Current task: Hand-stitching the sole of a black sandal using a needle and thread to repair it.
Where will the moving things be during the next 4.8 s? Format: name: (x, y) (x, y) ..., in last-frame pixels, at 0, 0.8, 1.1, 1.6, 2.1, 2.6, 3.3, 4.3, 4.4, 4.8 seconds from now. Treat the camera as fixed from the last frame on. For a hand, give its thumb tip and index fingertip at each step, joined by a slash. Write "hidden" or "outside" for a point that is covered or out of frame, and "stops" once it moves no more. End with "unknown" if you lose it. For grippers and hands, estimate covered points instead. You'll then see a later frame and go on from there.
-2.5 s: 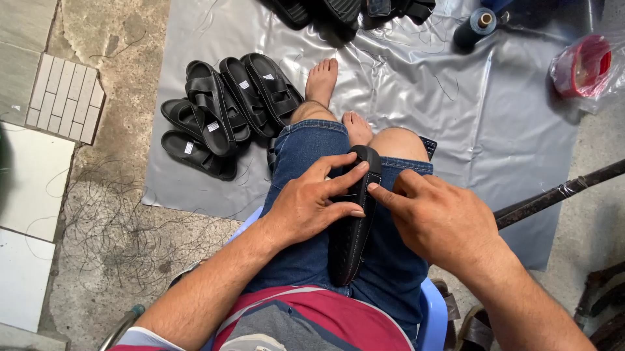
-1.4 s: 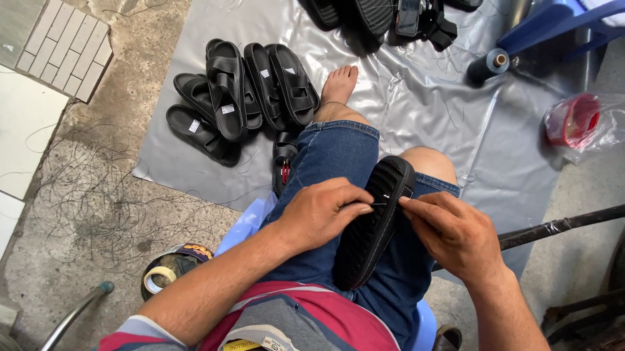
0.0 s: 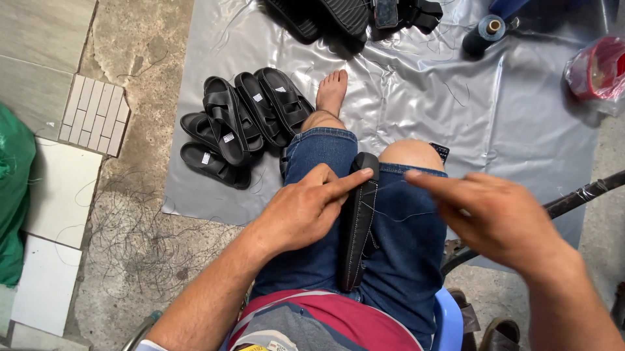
black sandal with stitched sole: (358, 222) (366, 225) (370, 225) (374, 228) (372, 227) (366, 227) (360, 226) (358, 225) stops
stitching awl needle: (444, 212) (422, 202) (410, 201) (396, 197) (383, 199) (485, 172) (389, 190) (379, 188) (370, 191) (369, 195)
thin stitching thread: (395, 214) (389, 200) (383, 206) (379, 199) (379, 217) (381, 219) (346, 205) (333, 199) (371, 207) (371, 207)
left hand: (342, 199)/(369, 171) (376, 202)/(382, 184) (373, 197)/(383, 184) (364, 193)/(369, 192) (366, 228)/(366, 227) (352, 225)/(358, 221) (308, 225)/(333, 219) (304, 179)/(307, 158) (337, 203)/(348, 172) (352, 213)/(359, 170)
right hand: (438, 211)/(412, 174) (403, 207)/(405, 186) (391, 206)/(391, 199) (388, 199)/(384, 194) (383, 206)/(405, 212) (451, 162)/(459, 151) (378, 188)/(380, 181) (405, 215)/(383, 180) (396, 211)/(371, 188) (399, 208)/(369, 190)

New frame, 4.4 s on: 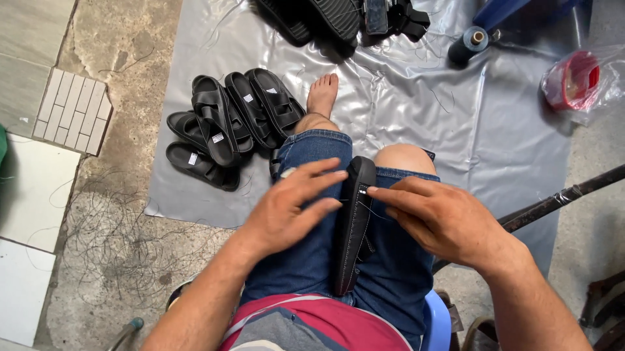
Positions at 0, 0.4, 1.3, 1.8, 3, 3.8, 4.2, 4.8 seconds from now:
stitching awl needle: (367, 193) (366, 197) (368, 197) (368, 193) (362, 195) (407, 198) (392, 201) (405, 220)
thin stitching thread: (367, 208) (367, 208) hidden hidden (346, 199) (385, 205) (375, 201) (366, 221)
left hand: (335, 205)/(346, 174) (348, 216)/(356, 173) (358, 217)/(362, 170) (363, 213)/(361, 165) (343, 202)/(345, 179) (373, 219)/(376, 181) (368, 202)/(369, 197) (353, 236)/(356, 231)
right hand: (392, 213)/(368, 190) (395, 210)/(366, 193) (390, 205)/(370, 190) (380, 203)/(374, 195) (377, 212)/(366, 185) (426, 219)/(404, 186) (378, 204)/(372, 187) (375, 224)/(374, 224)

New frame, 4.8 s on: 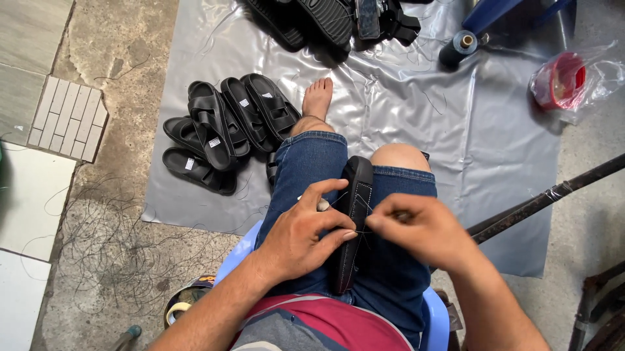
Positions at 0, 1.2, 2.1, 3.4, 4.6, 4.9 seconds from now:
stitching awl needle: (400, 215) (380, 191) (359, 241) (358, 225) (368, 206) (355, 196)
thin stitching thread: (362, 216) (353, 188) hidden (290, 200) hidden hidden
left hand: (350, 232)/(352, 227) (338, 206)/(347, 186) (341, 255)/(331, 211) (234, 186)/(238, 185) (345, 220)/(345, 176) (343, 212)/(345, 175)
right hand: (371, 220)/(370, 221) (367, 185)/(368, 181) (366, 250)/(364, 240) (360, 230)/(358, 227) (391, 224)/(374, 204) (383, 208)/(361, 197)

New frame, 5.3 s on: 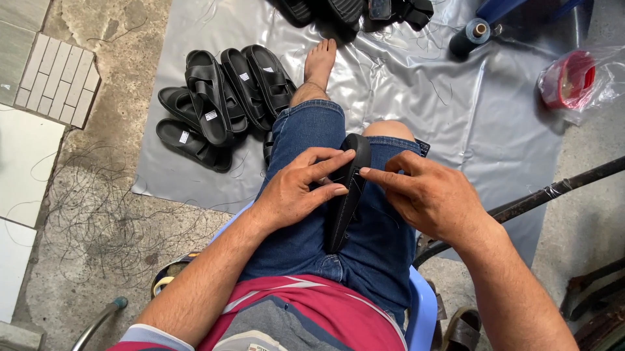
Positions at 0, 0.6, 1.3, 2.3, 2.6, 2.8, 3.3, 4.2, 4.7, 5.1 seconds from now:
stitching awl needle: (360, 174) (367, 174) (366, 169) (356, 169) (358, 169) (370, 174) (401, 185) (371, 188) (396, 202) (412, 195)
thin stitching thread: hidden hidden hidden hidden (347, 174) (355, 176) (374, 181) (361, 187) (361, 197) (362, 188)
left hand: (345, 187)/(351, 150) (356, 187)/(357, 146) (358, 181)/(357, 141) (340, 180)/(346, 173) (342, 183)/(345, 155) (334, 179)/(365, 146) (329, 182)/(362, 147) (348, 197)/(353, 195) (346, 197)/(353, 195) (339, 198)/(351, 191)
right hand: (391, 187)/(365, 174) (394, 184)/(366, 170) (375, 176)/(369, 168) (376, 181)/(362, 166) (375, 183)/(362, 166) (378, 186)/(361, 168) (397, 206)/(397, 152) (370, 191)/(372, 188) (375, 203)/(373, 208) (383, 190)/(395, 156)

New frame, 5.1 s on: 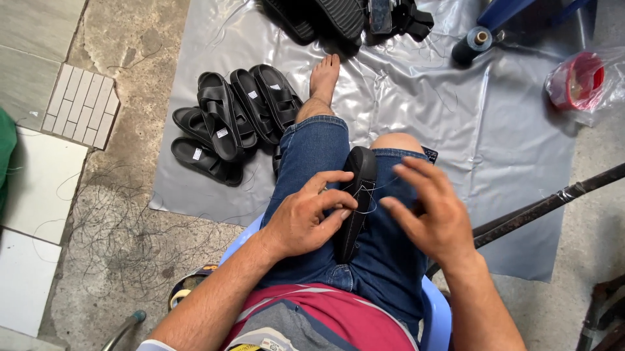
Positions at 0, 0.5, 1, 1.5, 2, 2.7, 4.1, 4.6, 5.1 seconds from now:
stitching awl needle: (415, 206) (380, 181) (383, 181) (406, 198) (367, 183) (367, 182) (369, 184) stops
thin stitching thread: (366, 200) (358, 190) (338, 191) (322, 192) hidden hidden hidden hidden hidden
left hand: (344, 211)/(355, 204) (333, 223)/(349, 229) (345, 196)/(352, 175) (276, 154)/(286, 175) (352, 201)/(353, 165) (353, 196)/(354, 164) stops
right hand: (387, 201)/(396, 168) (373, 177)/(370, 170) (370, 177)/(371, 169) (390, 205)/(389, 181) (393, 193)/(372, 181) (398, 191)/(371, 179) (399, 191)/(373, 181) (401, 191)/(377, 185) (402, 191)/(378, 185)

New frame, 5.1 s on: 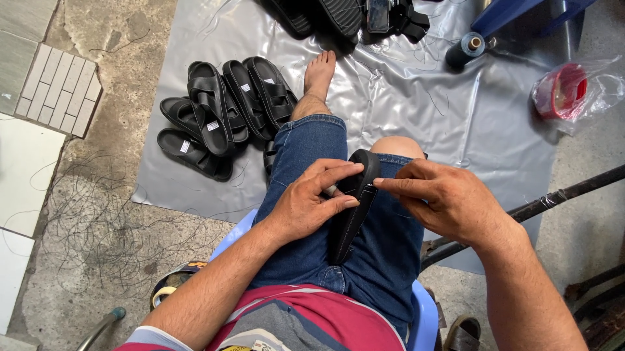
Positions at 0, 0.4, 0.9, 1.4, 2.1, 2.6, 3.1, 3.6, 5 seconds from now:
stitching awl needle: (373, 187) (376, 184) (379, 182) (380, 180) (367, 184) (378, 189) (412, 188) (400, 204) (417, 143)
thin stitching thread: hidden hidden hidden hidden hidden (359, 187) (383, 186) (378, 193) (359, 196)
left hand: (356, 199)/(358, 166) (359, 202)/(364, 163) (363, 200)/(369, 163) (373, 197)/(372, 156) (334, 214)/(335, 213) (356, 201)/(358, 174) (345, 197)/(356, 172) (364, 190)/(366, 187) (331, 203)/(343, 205)
right hand: (401, 194)/(378, 187) (403, 193)/(379, 181) (397, 187)/(382, 178) (388, 186)/(385, 179) (389, 200)/(371, 181) (387, 199)/(374, 179) (424, 205)/(405, 174) (388, 212)/(384, 175) (401, 135)/(394, 143)

